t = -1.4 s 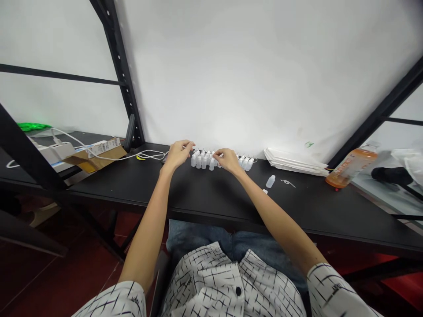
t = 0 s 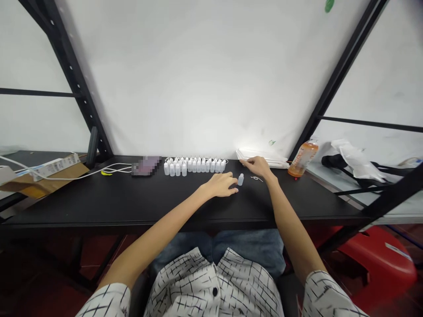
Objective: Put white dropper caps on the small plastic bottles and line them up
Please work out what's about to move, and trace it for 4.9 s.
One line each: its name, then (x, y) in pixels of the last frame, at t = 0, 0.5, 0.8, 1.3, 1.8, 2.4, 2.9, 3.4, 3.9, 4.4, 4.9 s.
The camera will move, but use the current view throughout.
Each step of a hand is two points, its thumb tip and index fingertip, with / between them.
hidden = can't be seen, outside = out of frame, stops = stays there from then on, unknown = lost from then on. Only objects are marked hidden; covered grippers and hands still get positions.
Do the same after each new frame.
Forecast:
small translucent plastic bottle: (241, 179) (241, 179) (239, 178) (231, 176) (218, 178) (216, 178) (216, 175) (217, 180) stops
white dropper cap with loop: (254, 178) (254, 178) (254, 178) (254, 178) (254, 178) (254, 178) (243, 178) (231, 178) (221, 177) stops
left hand: (237, 191)/(236, 186) (231, 188)/(231, 189) (230, 174)/(223, 180) (229, 169)/(223, 171) (206, 167)/(210, 169) (216, 180)/(213, 176) (219, 176)/(211, 180) (220, 183)/(212, 186) stops
right hand: (240, 161)/(247, 171) (242, 166)/(247, 173) (237, 182)/(238, 181) (225, 177)/(230, 177) (214, 179)/(218, 179) (246, 169)/(250, 174) unknown

